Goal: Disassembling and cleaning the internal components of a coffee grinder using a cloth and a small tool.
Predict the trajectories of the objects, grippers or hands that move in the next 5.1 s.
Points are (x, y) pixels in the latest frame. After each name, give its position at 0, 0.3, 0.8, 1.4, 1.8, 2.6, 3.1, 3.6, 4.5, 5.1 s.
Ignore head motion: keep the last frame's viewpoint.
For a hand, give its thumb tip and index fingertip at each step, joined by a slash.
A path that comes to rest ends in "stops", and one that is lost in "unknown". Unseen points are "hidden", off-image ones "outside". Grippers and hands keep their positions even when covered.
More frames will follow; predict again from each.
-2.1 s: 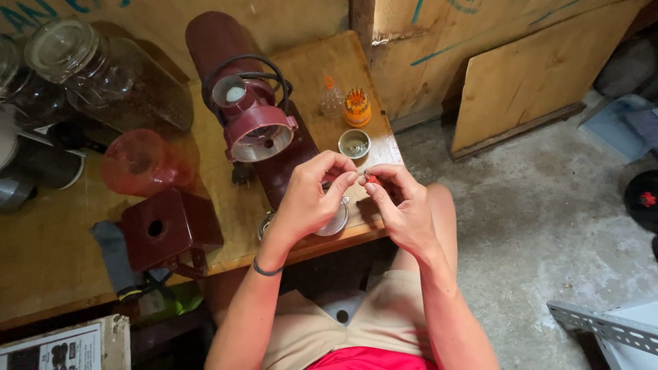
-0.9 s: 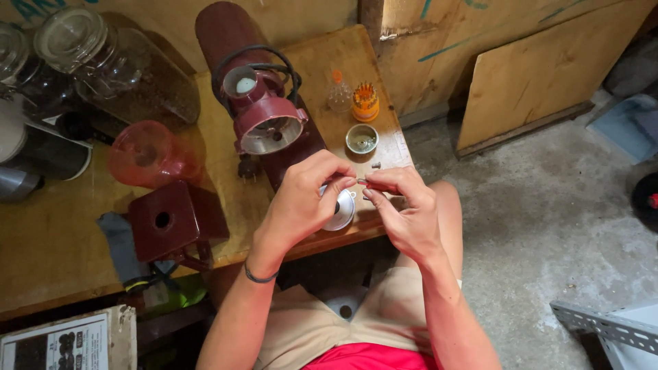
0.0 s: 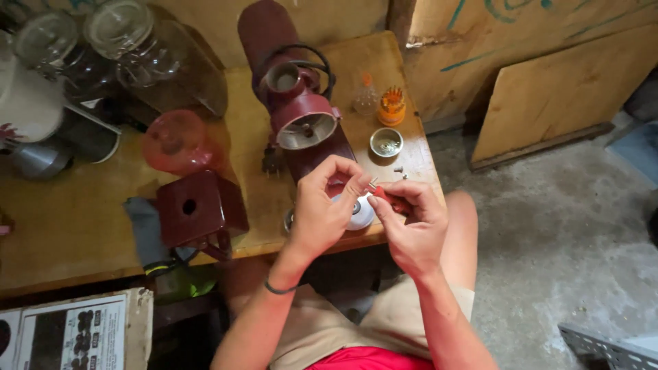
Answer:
red-handled screwdriver: (387, 196) (350, 202) (340, 158) (343, 161) (340, 159) (344, 156) (346, 165) (339, 156) (346, 147) (345, 146)
left hand: (369, 174)/(365, 178) (326, 172)/(328, 167) (280, 169)/(283, 154) (287, 158)/(278, 124) (295, 162)/(277, 124) (296, 163)/(278, 124) (300, 163)/(277, 124) (300, 162)/(278, 123) (298, 161)/(277, 122) (302, 145)/(282, 115)
right hand: (370, 197)/(386, 187) (342, 201)/(349, 186) (330, 149)/(338, 136) (328, 144)/(332, 132) (331, 140)/(337, 124) (329, 137)/(330, 128) (335, 144)/(337, 131) (325, 139)/(330, 127) (329, 131)/(335, 129) (332, 132)/(338, 130)

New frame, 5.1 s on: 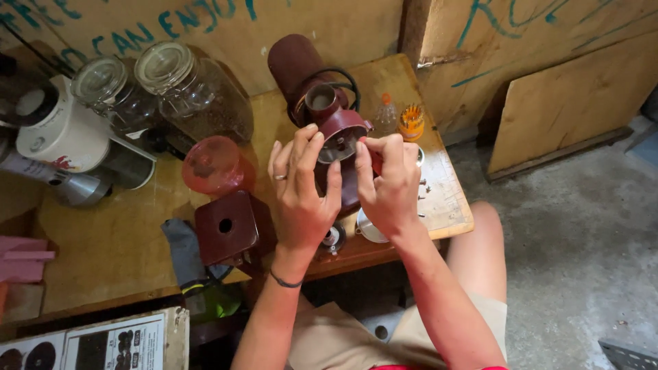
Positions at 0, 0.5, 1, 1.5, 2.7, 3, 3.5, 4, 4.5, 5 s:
red-handled screwdriver: (374, 159) (373, 164) (377, 162) (373, 161) (387, 155) (375, 168) (354, 171) (349, 173) stops
left hand: (336, 160)/(319, 133) (334, 163)/(321, 133) (343, 158)/(321, 126) (343, 159)/(325, 129) (333, 155)/(326, 128) (326, 160)/(326, 130) (320, 172)/(319, 147) (323, 156)/(319, 156) (308, 170)/(318, 156) (306, 174)/(317, 158)
right hand: (362, 147)/(367, 145) (361, 153)/(370, 146) (364, 150)/(370, 138) (361, 147)/(364, 138) (367, 145)/(369, 136) (361, 163)/(367, 152) (338, 163)/(346, 155) (334, 163)/(340, 156) (331, 164)/(339, 158) (331, 165)/(333, 161)

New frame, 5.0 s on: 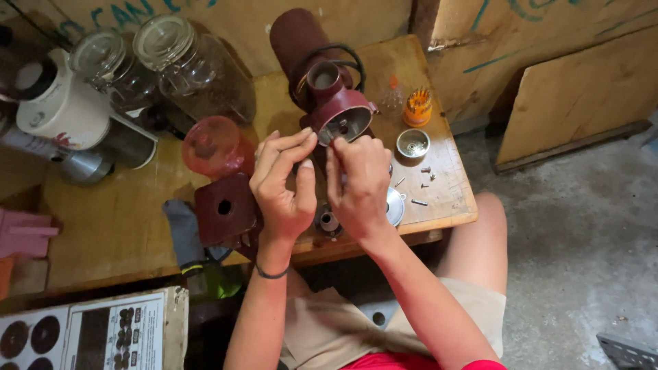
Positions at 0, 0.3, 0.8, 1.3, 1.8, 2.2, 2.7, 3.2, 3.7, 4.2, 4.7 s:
red-handled screwdriver: (347, 159) (346, 162) (373, 156) (380, 132) (406, 145) (460, 162) (456, 165) (439, 168) stops
left hand: (305, 157)/(317, 140) (305, 158)/(317, 139) (309, 157)/(318, 139) (311, 155)/(318, 139) (319, 155)/(319, 138) (327, 160)/(319, 138) (343, 189)/(338, 169) (348, 193)/(348, 175) (326, 182)/(315, 161) (315, 171)/(321, 139) (309, 168)/(319, 137)
right hand: (332, 148)/(334, 143) (332, 146)/(335, 142) (355, 149)/(362, 139) (358, 124)/(360, 114) (393, 147)/(395, 132) (450, 165)/(457, 153) (447, 165)/(454, 164) (452, 160)/(448, 166) (364, 147)/(372, 134) (336, 118)/(344, 125) (335, 114)/(343, 124)

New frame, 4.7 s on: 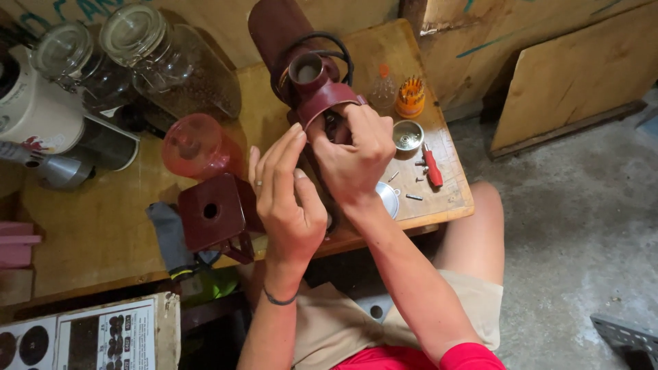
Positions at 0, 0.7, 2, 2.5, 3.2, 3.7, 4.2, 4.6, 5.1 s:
small metal coil spring: (331, 122) (337, 125) (414, 177) (409, 181) stops
left hand: (294, 169)/(303, 135) (298, 169)/(304, 137) (355, 198)/(364, 178) (345, 199)/(353, 178) (308, 176)/(300, 159) (296, 125)/(293, 96) (306, 135)/(301, 122) (304, 135)/(302, 132) (304, 136)/(299, 129)
right hand: (321, 109)/(330, 120) (340, 136)/(346, 130) (409, 183)/(415, 176) (425, 185)/(417, 167) (429, 141)/(422, 137) (324, 125)/(342, 142) (324, 115)/(341, 128) (323, 118)/(334, 128) (326, 121)/(338, 127)

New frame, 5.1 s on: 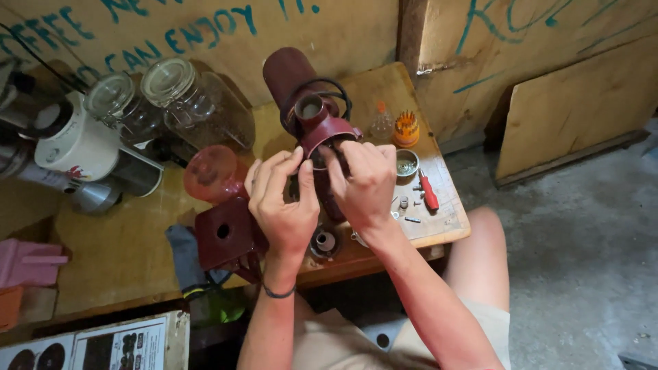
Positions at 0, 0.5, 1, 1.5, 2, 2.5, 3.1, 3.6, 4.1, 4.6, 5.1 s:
short dark metal pin: (412, 220) (412, 220) (412, 220) (412, 220) (412, 220) (412, 220) (412, 220) (411, 216) (400, 213) (383, 205) (372, 206)
left hand: (306, 161)/(301, 155) (306, 160)/(299, 151) (304, 159)/(299, 152) (302, 155)/(296, 151) (298, 159)/(293, 162) (307, 181)/(305, 183) (367, 215)/(358, 224) (338, 221)/(344, 209) (341, 220)/(343, 208) (370, 216)/(362, 195) (363, 216)/(359, 199)
right hand: (325, 148)/(335, 153) (335, 146)/(373, 108) (328, 143)/(352, 124) (330, 145)/(352, 126) (325, 147)/(350, 131) (383, 178)/(380, 172) (427, 207)/(425, 209) (414, 221)/(421, 216) (406, 218)/(406, 216) (390, 209)/(384, 212) (378, 209)/(374, 210)

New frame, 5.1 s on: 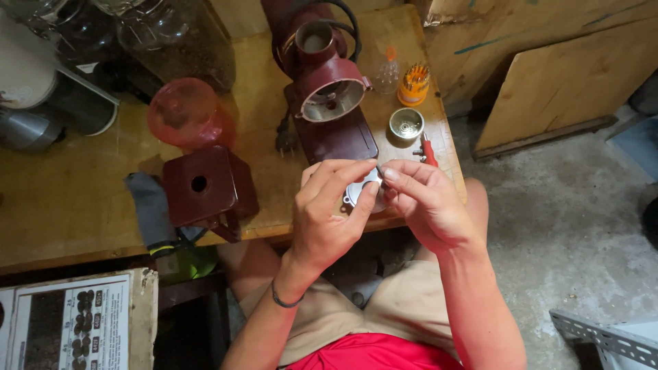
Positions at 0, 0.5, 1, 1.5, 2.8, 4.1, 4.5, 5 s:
short dark metal pin: (379, 171) (356, 151) (327, 111) (322, 109) hidden hidden hidden hidden
left hand: (376, 182)/(375, 162) (348, 173)/(343, 143) (306, 165)/(316, 121) (305, 164)/(319, 111) (323, 161)/(321, 100) (326, 161)/(320, 95) (332, 158)/(322, 91) (334, 159)/(324, 96)
right hand: (387, 174)/(379, 175) (363, 153)/(364, 146) (336, 115)/(348, 127) (330, 114)/(337, 126) (324, 112)/(356, 64) (325, 100)/(362, 70) (326, 96)/(361, 71) (331, 104)/(363, 72)

